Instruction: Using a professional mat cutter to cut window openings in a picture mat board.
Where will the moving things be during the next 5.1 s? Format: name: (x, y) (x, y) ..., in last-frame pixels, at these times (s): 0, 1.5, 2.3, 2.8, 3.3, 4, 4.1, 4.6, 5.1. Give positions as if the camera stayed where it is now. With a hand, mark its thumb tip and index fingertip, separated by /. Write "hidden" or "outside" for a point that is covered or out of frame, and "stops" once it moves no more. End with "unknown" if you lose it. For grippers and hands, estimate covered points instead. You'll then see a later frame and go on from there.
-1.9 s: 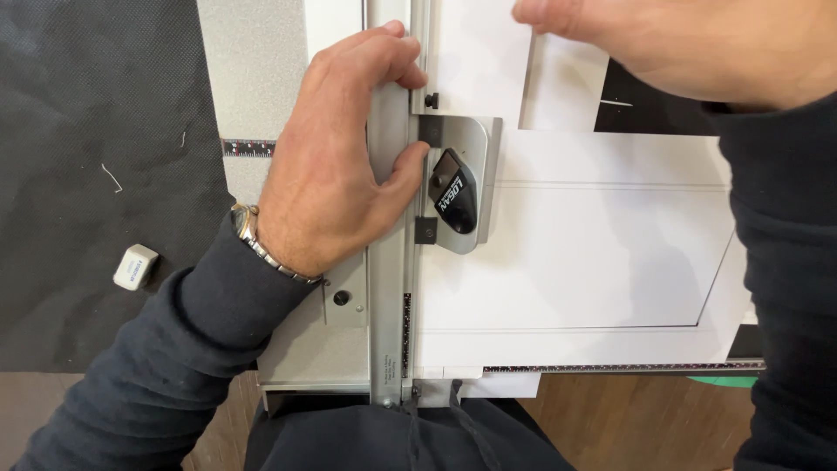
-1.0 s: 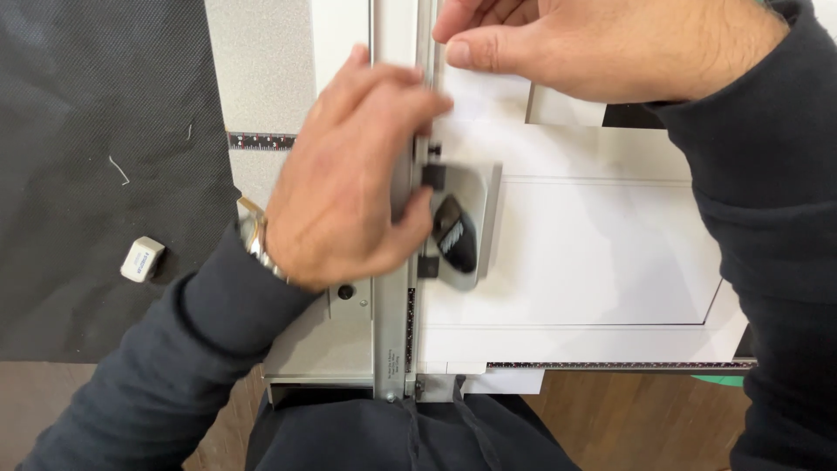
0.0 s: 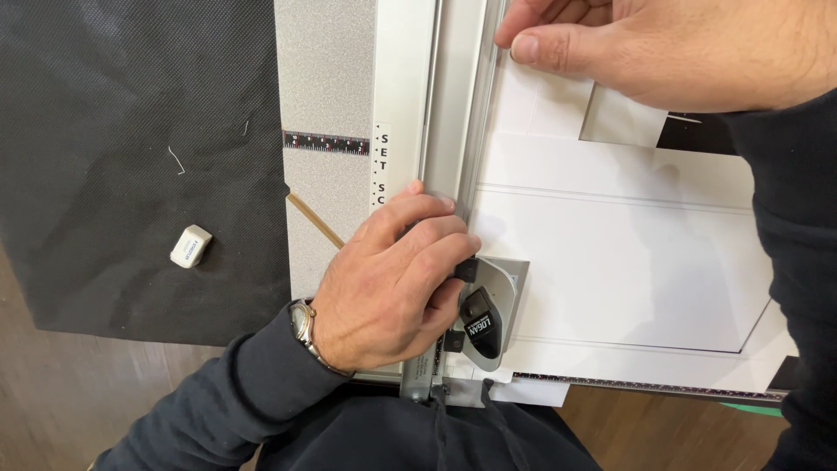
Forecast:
Logan mat cutter head: (484, 314) (483, 312) (498, 309) (502, 306) (513, 228) (510, 218) stops
rail stop with black thumbscrew: hidden hidden (485, 246) (489, 199) (494, 146) (495, 129) stops
left hand: (449, 284)/(473, 239) (452, 286)/(471, 248) (462, 281)/(477, 242) (463, 275)/(483, 236) (463, 186)/(480, 139) (470, 173)/(484, 124) (468, 172)/(482, 126) (467, 174)/(476, 135) (471, 176)/(484, 132)
right hand: (520, 48)/(509, 39) (541, 61)/(532, 48) (634, 258)/(640, 201) (649, 257)/(656, 211) (543, 130)/(544, 94) (509, 136)/(520, 111) stops

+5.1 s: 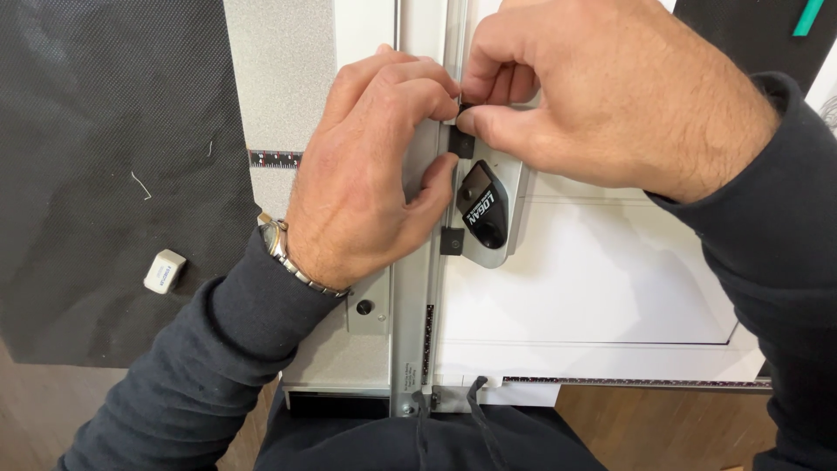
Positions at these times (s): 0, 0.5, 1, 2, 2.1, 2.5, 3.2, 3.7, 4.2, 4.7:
Logan mat cutter head: (484, 200) (485, 199) (493, 195) (497, 193) (495, 194) (502, 189) (504, 234) (506, 225) (508, 219) (513, 212)
rail stop with black thumbscrew: (459, 110) (462, 110) (465, 108) (470, 104) (468, 108) (482, 110) stops
left hand: (440, 157)/(445, 108) (443, 154)/(444, 108) (452, 149)/(456, 100) (460, 147)/(459, 111) (455, 146)/(453, 107) (450, 146)/(453, 108) (430, 140)/(450, 106) (433, 141)/(453, 98) (437, 141)/(457, 98) (448, 148)/(453, 109)
right hand: (476, 117)/(486, 92) (478, 122)/(489, 97) (489, 101)/(507, 93) (499, 105)/(505, 97) (507, 127)/(524, 106) (508, 211)/(547, 126) (510, 268)/(555, 181) (504, 261)/(556, 175) (502, 255)/(560, 171) (507, 243)/(568, 167)

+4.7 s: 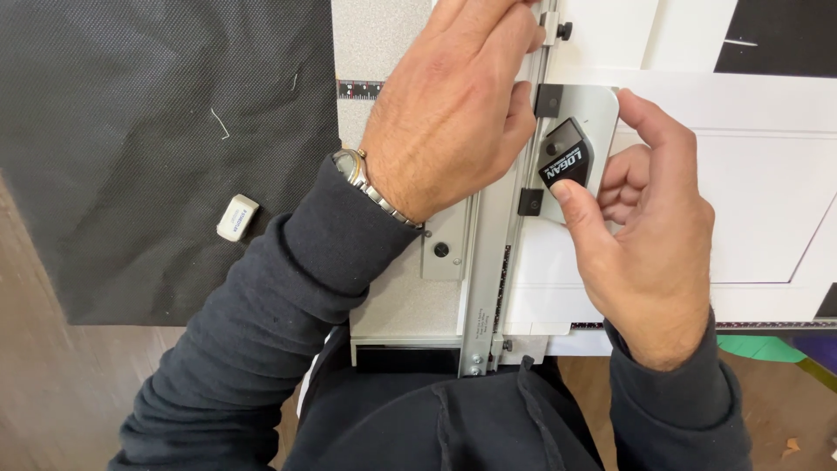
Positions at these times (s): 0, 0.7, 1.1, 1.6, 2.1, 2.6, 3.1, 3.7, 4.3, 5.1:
Logan mat cutter head: (568, 153) (573, 146) (577, 134) (579, 129) (581, 128) (587, 152) (601, 194) (602, 190) (587, 184) (600, 197)
left hand: (512, 85)/(526, 36) (506, 88)/(537, 37) (496, 96)/(538, 41) (494, 94)/(531, 46) (495, 94)/(534, 49) (495, 95)/(529, 52) (503, 86)/(531, 39) (495, 92)/(515, 53) stops
right hand: (559, 186)/(625, 102) (568, 169)/(638, 76) (570, 164)/(639, 68) (572, 160)/(642, 66) (575, 157)/(643, 70) (577, 153)/(645, 57) (575, 144)/(647, 53) (574, 153)/(619, 41) (568, 154)/(607, 49) (560, 139)/(619, 41)

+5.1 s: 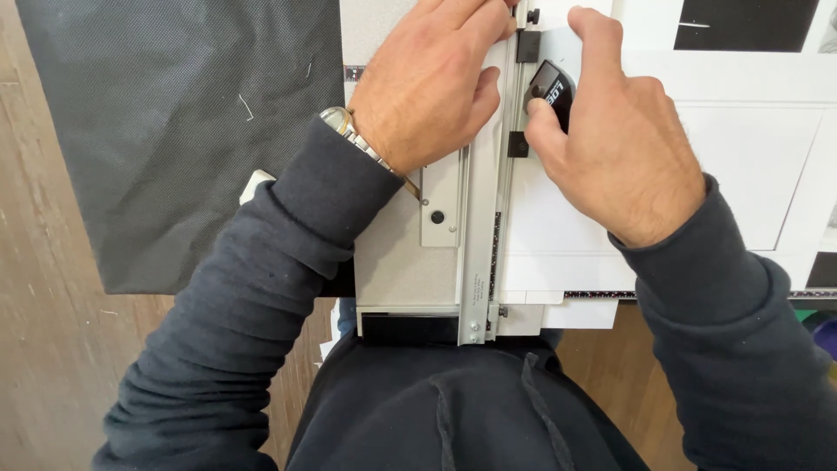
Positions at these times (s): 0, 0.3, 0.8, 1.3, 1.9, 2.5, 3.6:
Logan mat cutter head: (549, 94) (601, 75) (676, 82) (768, 91) stops
white picture mat board: (719, 164) (719, 164) (719, 164) (719, 164) (640, 191) (656, 185) (736, 307)
hinged aluminium guide rail: (488, 173) (488, 173) (488, 173) (468, 184) (329, 269) (214, 293) (210, 354)
left hand: (480, 73)/(494, 33) (477, 71)/(498, 28) (476, 169)/(503, 124) (465, 307)/(428, 264) (326, 382)/(341, 307) (228, 380)/(213, 294) (531, 456)/(542, 303)
right hand: (542, 108)/(587, 16) (601, 79)/outside unknown

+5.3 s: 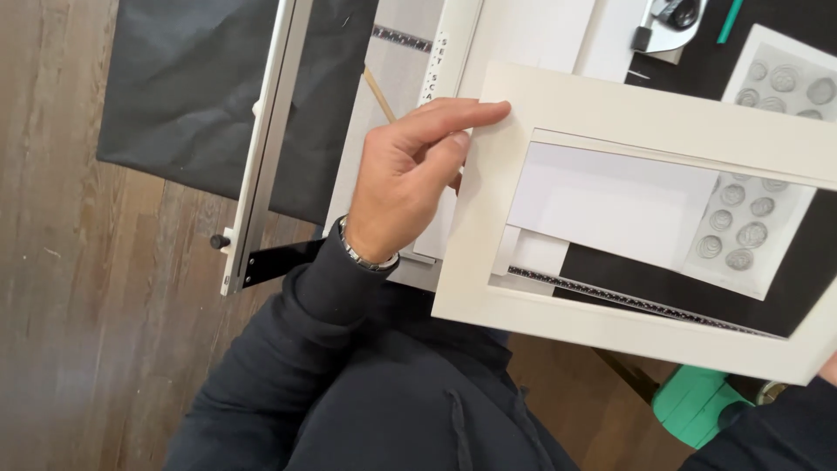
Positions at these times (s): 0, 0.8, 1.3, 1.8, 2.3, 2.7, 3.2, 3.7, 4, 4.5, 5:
white picture mat board: (660, 222) (620, 221) (629, 227) (621, 232) (623, 236) (663, 208) (790, 172) (832, 216) (679, 129) (617, 177) (611, 182)
left hand: (460, 139)/(501, 112) (490, 185)/(496, 119) (472, 186)/(493, 115) (467, 217)/(519, 157) (480, 207)/(520, 156) (454, 106)/(489, 112) (615, 91)/(660, 89) (551, 138)/(569, 121) (416, 207)/(451, 162) (441, 254)/(431, 205) (436, 255)/(429, 210)

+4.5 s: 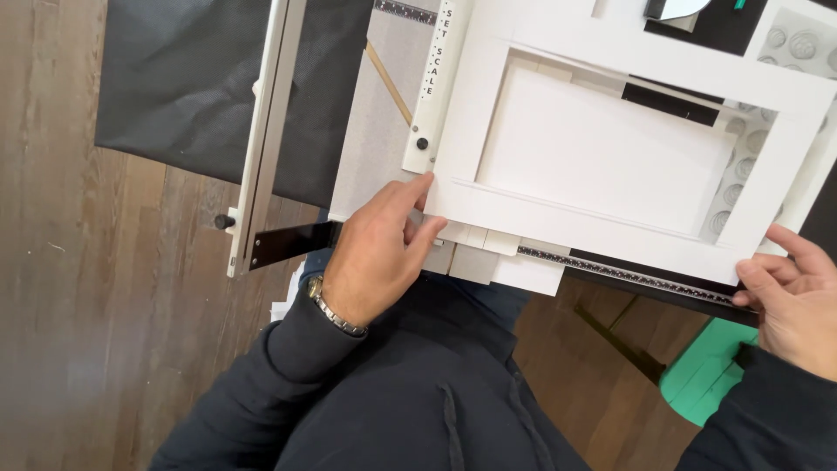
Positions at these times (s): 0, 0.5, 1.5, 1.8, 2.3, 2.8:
white picture mat board: (621, 144) (616, 150) (617, 157) (611, 158) (607, 175) (617, 187)
hinged aluminium guide rail: (264, 137) (264, 137) (264, 137) (267, 121) (454, 140) (475, 138)
left hand: (442, 223)/(431, 174) (438, 225)/(429, 180) (59, 158)/(83, 122) (236, 105)/(262, 81) (423, 175)/(425, 180) (456, 189)/(430, 202)
right hand: (748, 268)/(769, 243) (736, 271)/(759, 249) (747, 273)/(767, 253) (738, 278)/(766, 253) (734, 284)/(762, 259) (743, 286)/(763, 267)

